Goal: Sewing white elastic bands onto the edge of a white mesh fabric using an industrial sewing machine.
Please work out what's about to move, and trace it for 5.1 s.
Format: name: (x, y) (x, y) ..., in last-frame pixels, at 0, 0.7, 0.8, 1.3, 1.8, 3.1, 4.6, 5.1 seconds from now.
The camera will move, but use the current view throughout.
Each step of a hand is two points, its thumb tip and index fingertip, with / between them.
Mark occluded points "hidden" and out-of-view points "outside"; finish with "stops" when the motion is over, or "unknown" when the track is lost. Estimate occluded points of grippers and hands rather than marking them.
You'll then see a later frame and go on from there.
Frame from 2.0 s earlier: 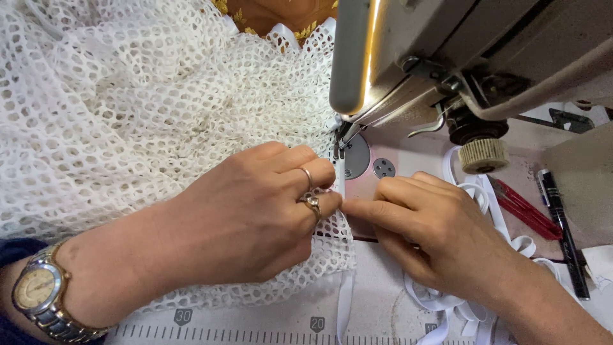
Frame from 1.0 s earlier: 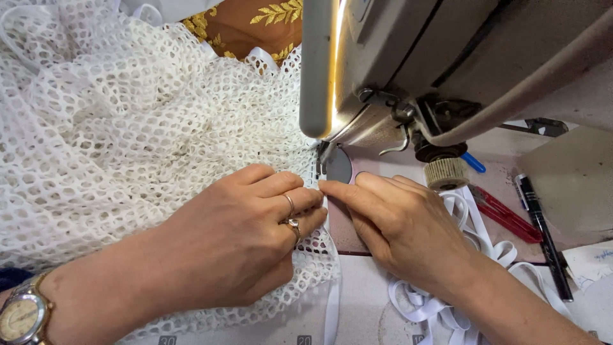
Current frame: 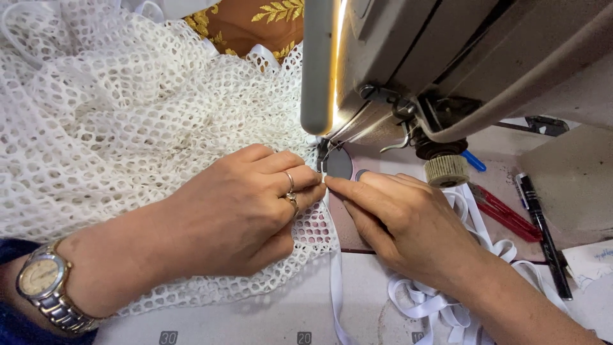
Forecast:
white mesh fabric: (158, 134) (141, 129) (142, 129) (150, 145) (148, 143) (143, 137) (146, 130) (148, 136)
long white elastic band: (336, 278) (339, 282) (342, 283) (370, 340) (349, 285) (334, 313) (338, 301) (338, 300)
left hand: (289, 226)/(315, 192) (297, 222)/(316, 195) (294, 222)/(316, 197) (353, 294)/(326, 300) (345, 283)/(314, 270) (318, 256)/(326, 254) (265, 302)/(270, 245) (281, 270)/(297, 246)
right hand: (348, 204)/(327, 183) (371, 231)/(336, 226) (371, 234)/(339, 233) (376, 240)/(347, 245) (355, 264)/(347, 257) (346, 299)/(330, 289) (354, 269)/(332, 256) (356, 268)/(336, 256)

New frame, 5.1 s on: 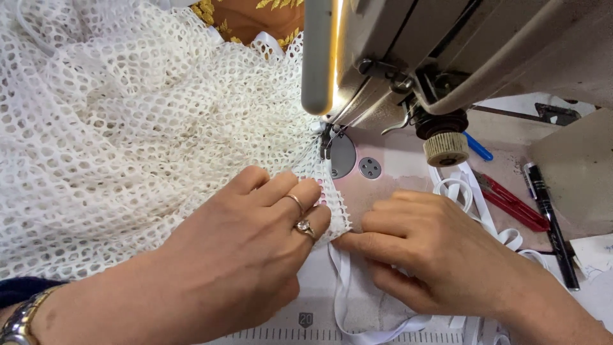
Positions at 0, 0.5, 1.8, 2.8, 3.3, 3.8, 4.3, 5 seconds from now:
left hand: (286, 256)/(302, 233) (296, 228)/(309, 211) (312, 230)/(308, 228) (317, 238)/(326, 223) (309, 239)/(312, 230) (303, 241)/(315, 226) (309, 239)/(313, 227) (302, 250)/(319, 205)
right hand: (360, 255)/(340, 244) (357, 257)/(339, 246) (360, 257)/(334, 244) (363, 228)/(336, 220) (359, 231)/(329, 222) (376, 224)/(343, 215) (362, 229)/(333, 220) (369, 203)/(339, 192)

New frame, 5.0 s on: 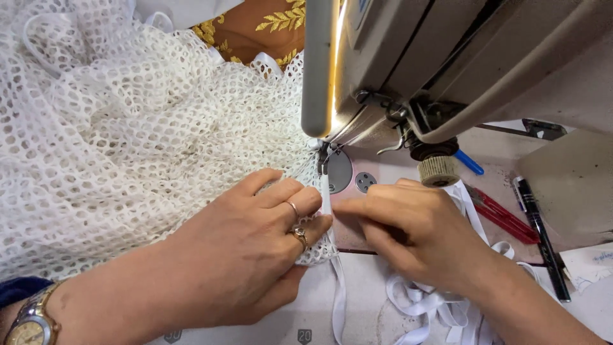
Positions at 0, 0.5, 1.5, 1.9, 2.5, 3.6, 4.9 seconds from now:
white mesh fabric: (158, 139) (162, 140) (169, 134) (170, 132) (166, 134) (142, 145) (94, 178)
long white elastic band: (339, 292) (339, 289) (335, 279) (336, 276) (336, 266) (359, 276) (352, 302)
left hand: (300, 268)/(317, 223) (291, 239)/(321, 221) (293, 219)/(321, 204) (296, 214)/(318, 202) (295, 202)/(325, 190) (332, 249)/(321, 254) (348, 315)/(372, 296)
right hand: (365, 221)/(336, 210) (357, 210)/(328, 191) (347, 208)/(327, 185) (349, 208)/(327, 183) (348, 212)/(326, 187) (366, 268)/(383, 270) (349, 312)/(370, 298)

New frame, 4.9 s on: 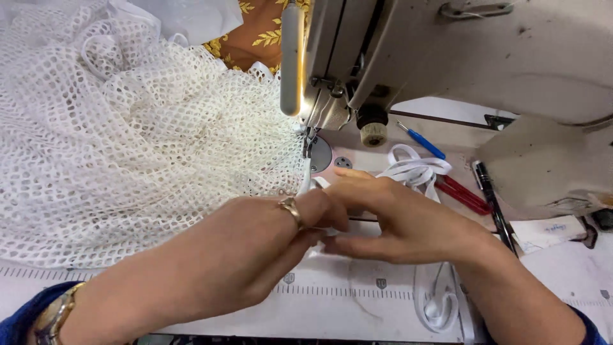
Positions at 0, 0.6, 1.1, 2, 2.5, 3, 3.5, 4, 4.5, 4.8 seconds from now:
white mesh fabric: (153, 144) (153, 144) (134, 123) (153, 164) (137, 154) (161, 139) (179, 134) (187, 131) stops
long white elastic band: (321, 235) (359, 235) (323, 247) (326, 253) (323, 250) (324, 243) (328, 235) (324, 231) (324, 233) (320, 234)
left hand: (316, 238)/(335, 229) (331, 344)/(339, 333) (223, 197)/(217, 192) (171, 180)/(175, 165) (266, 242)/(279, 218) (283, 197)/(288, 166) (290, 216)/(315, 196) (300, 209)/(321, 205) (294, 208)/(316, 204) (292, 252)/(281, 215)
right hand: (320, 244)/(335, 236) (370, 219)/(335, 210) (333, 213)/(320, 218) (340, 218)/(319, 223) (336, 217)/(317, 221) (336, 211)/(317, 218) (354, 208)/(328, 213) (335, 198)/(312, 193) (344, 209)/(316, 205) (337, 213)/(316, 205)

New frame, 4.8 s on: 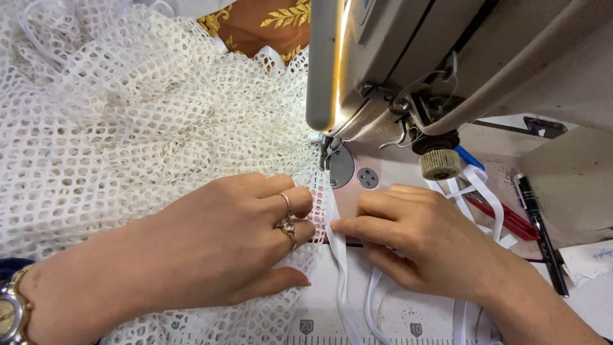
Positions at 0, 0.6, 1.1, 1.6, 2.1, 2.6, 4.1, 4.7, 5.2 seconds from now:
left hand: (307, 291)/(292, 242) (321, 227)/(298, 216) (294, 227)/(324, 214) (301, 222)/(316, 218) (287, 228)/(311, 218) (290, 225)/(308, 222) (291, 227)/(317, 217) (297, 225)/(319, 220) (302, 225)/(307, 225)
right hand: (362, 240)/(337, 230) (356, 244)/(333, 231) (352, 243)/(337, 233) (342, 203)/(349, 209) (342, 205)/(351, 216) (344, 209)/(348, 218) (340, 208)/(344, 219) (348, 212)/(354, 221) (354, 226)/(326, 216)

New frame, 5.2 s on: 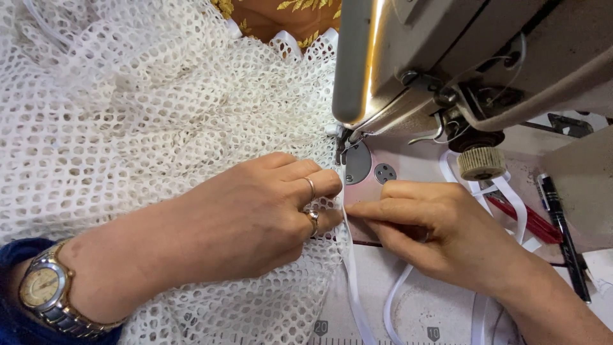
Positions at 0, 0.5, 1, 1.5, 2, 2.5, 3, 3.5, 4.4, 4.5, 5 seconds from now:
white mesh fabric: (172, 139) (174, 139) (174, 138) (171, 136) (178, 134) (178, 134) (177, 134) (175, 130) (171, 130) (169, 129) (159, 135)
long white elastic band: (351, 266) (350, 266) (351, 266) (350, 263) (353, 267) (353, 270) (355, 269) (359, 266) (358, 262) (358, 264) (367, 270)
left hand: (319, 222)/(323, 221) (336, 223)/(303, 223) (344, 227)/(305, 221) (312, 227)/(335, 203) (308, 230)/(335, 211) (307, 228)/(329, 210) (310, 224)/(337, 201) (311, 208)/(336, 188) (308, 194)/(337, 177) (309, 195)/(336, 176) (305, 189)/(335, 176)
right hand: (373, 224)/(344, 213) (371, 224)/(339, 210) (373, 226)/(339, 209) (373, 219)/(345, 209) (371, 202)/(344, 179) (368, 195)/(342, 174) (365, 199)/(342, 179) (367, 195)/(346, 170) (367, 201)/(345, 173) (372, 202)/(349, 182) (395, 241)/(357, 238)

